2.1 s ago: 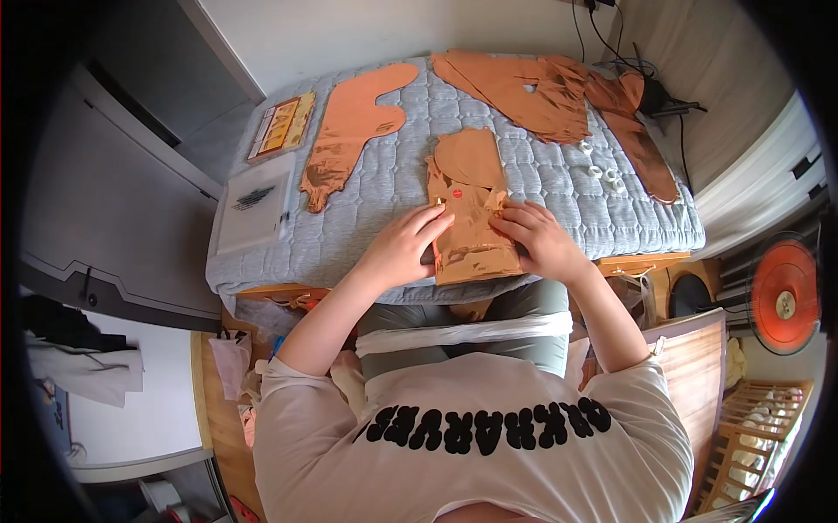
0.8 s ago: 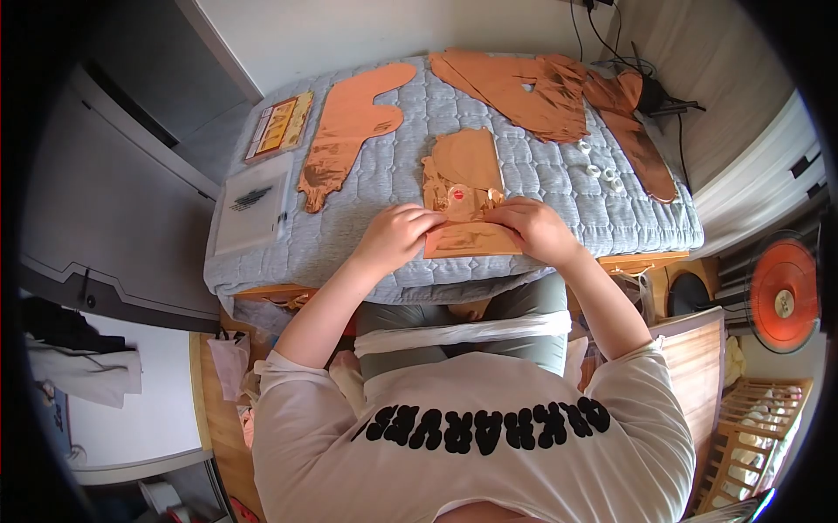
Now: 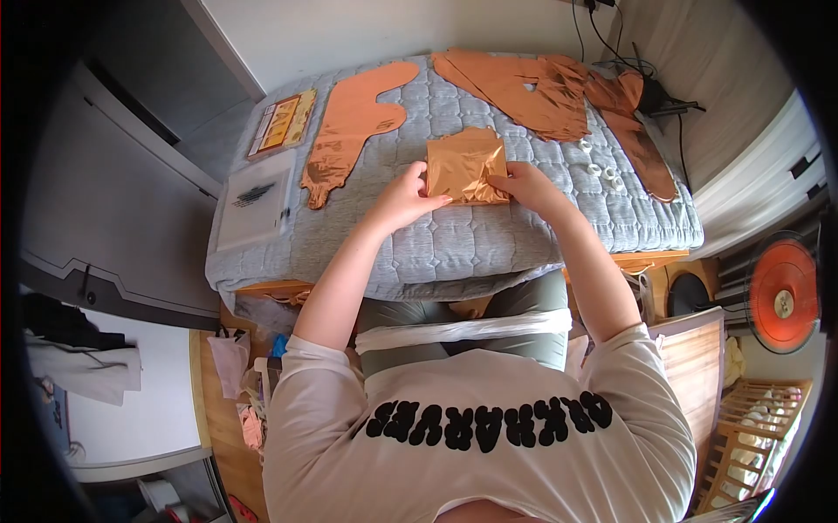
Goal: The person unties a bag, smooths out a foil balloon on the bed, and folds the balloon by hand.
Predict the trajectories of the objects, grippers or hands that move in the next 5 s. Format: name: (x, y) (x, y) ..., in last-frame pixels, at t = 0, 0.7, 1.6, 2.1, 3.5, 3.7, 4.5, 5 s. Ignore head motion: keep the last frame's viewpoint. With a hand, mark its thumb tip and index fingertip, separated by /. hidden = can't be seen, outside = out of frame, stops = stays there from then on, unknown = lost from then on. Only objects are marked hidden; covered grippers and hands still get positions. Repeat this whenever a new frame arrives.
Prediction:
folded copper foil balloon: (466, 169) (469, 206) (466, 174) (467, 172) (474, 172) stops
left hand: (448, 199)/(431, 181) (434, 250)/(454, 222) (445, 198)/(430, 169) (444, 202)/(419, 155) (477, 201)/(479, 164) stops
right hand: (487, 179)/(493, 182) (501, 239)/(488, 216) (494, 196)/(499, 188) (490, 189)/(499, 186) (502, 204)/(517, 187) stops

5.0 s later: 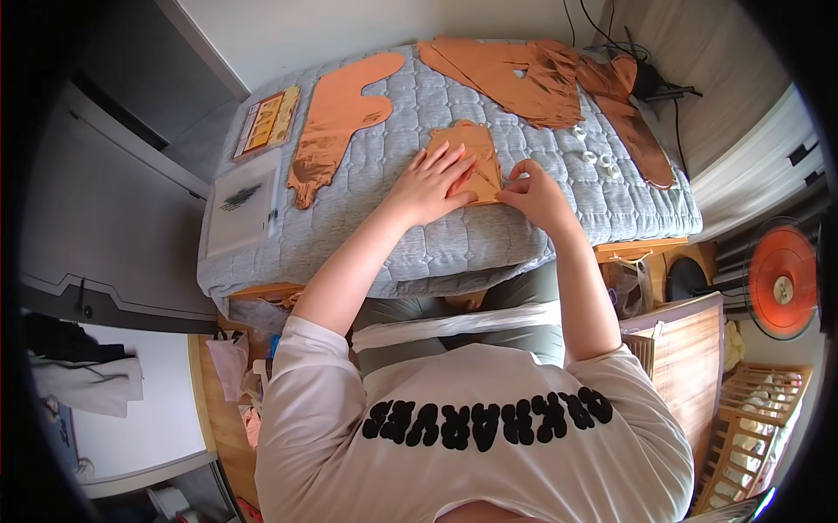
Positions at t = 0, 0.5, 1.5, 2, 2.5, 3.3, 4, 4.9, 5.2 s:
right hand: (500, 197)/(513, 181) (500, 197)/(508, 181) (505, 162)/(495, 148) (453, 179)/(465, 145) (452, 179)/(466, 148) (459, 176)/(460, 141) (509, 197)/(511, 190) (490, 189)/(499, 194) (490, 185)/(494, 191)

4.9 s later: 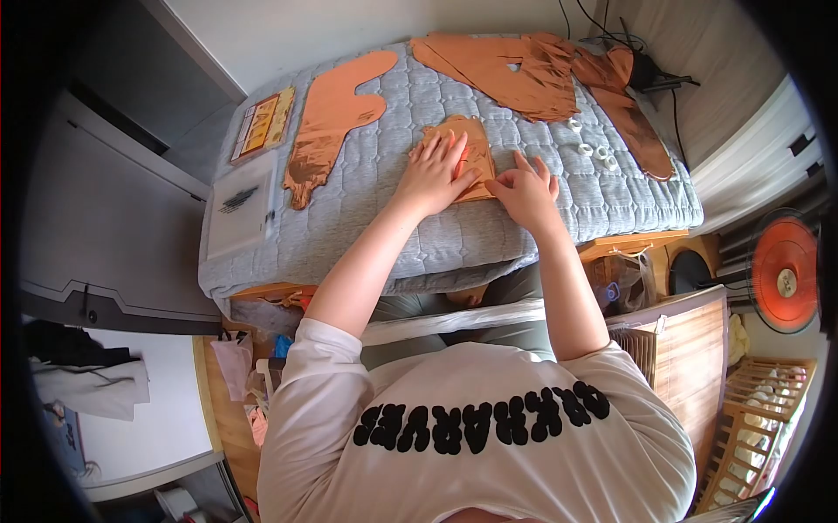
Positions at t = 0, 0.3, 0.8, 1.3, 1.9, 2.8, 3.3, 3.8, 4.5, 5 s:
folded copper foil balloon: (461, 160) (461, 159) (461, 159) (461, 160) (460, 160) (461, 160) (462, 160) (448, 188) (454, 226) (465, 211)
right hand: (484, 185)/(493, 189) (483, 180)/(488, 186) (482, 182)/(488, 187) (490, 191)/(497, 186) (501, 200)/(496, 187) (493, 189)/(483, 156) (497, 206)/(483, 155) (502, 238)/(483, 183) (500, 210)/(495, 177) (493, 194)/(497, 163)

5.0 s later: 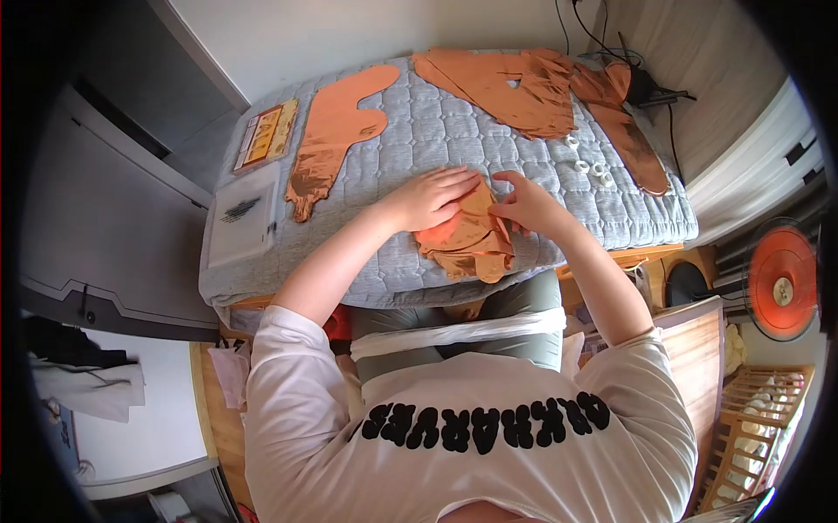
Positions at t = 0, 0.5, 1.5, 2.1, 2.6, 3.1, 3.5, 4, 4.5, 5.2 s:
right hand: (491, 211)/(495, 180) (496, 192)/(482, 184) (491, 196)/(479, 186) (489, 194)/(479, 189) (491, 203)/(479, 197) (492, 200)/(480, 192) (488, 192)/(479, 178) (488, 193)/(480, 185) (496, 204)/(480, 192) (494, 201)/(484, 193)

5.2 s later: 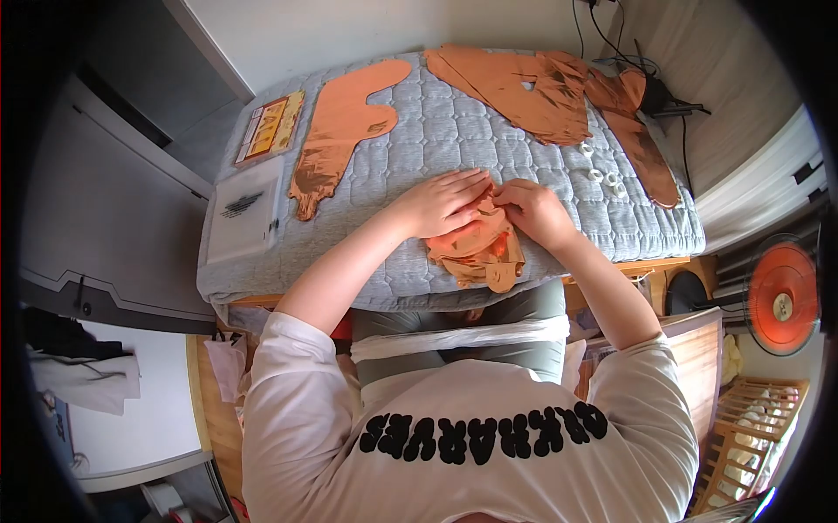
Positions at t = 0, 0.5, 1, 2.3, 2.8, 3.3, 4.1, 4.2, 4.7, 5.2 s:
right hand: (507, 208)/(498, 200) (504, 204)/(493, 192) (503, 207)/(494, 199) (509, 210)/(502, 204) (499, 183)/(504, 177) (490, 191)/(501, 174) (488, 189)/(500, 169) (493, 192)/(504, 167) (507, 209)/(496, 201) (509, 215)/(496, 206)

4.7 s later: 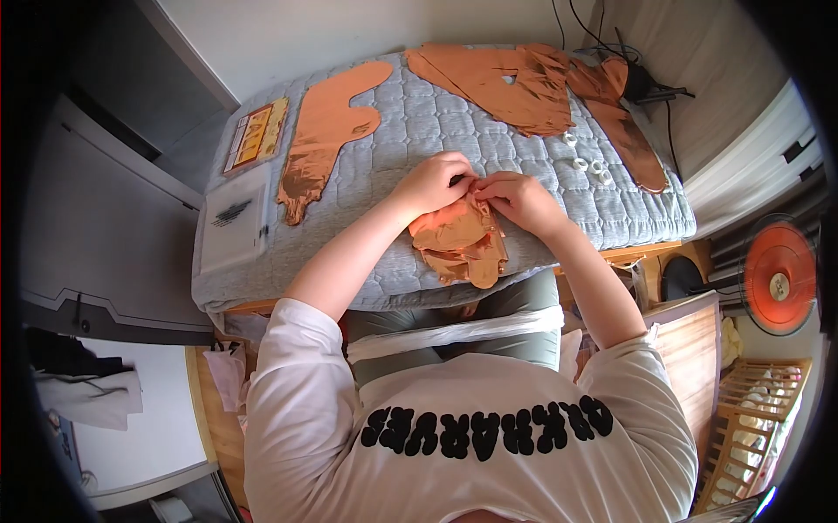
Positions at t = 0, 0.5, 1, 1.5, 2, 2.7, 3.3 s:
left hand: (469, 183)/(473, 177) (469, 184)/(475, 179) (468, 171)/(473, 172) (464, 214)/(482, 180) (456, 244)/(482, 180) stops
right hand: (491, 202)/(480, 195) (493, 208)/(480, 199) (491, 212)/(485, 206) (493, 213)/(483, 205) (499, 234)/(483, 212) (497, 251)/(473, 233) (477, 273)/(467, 258)

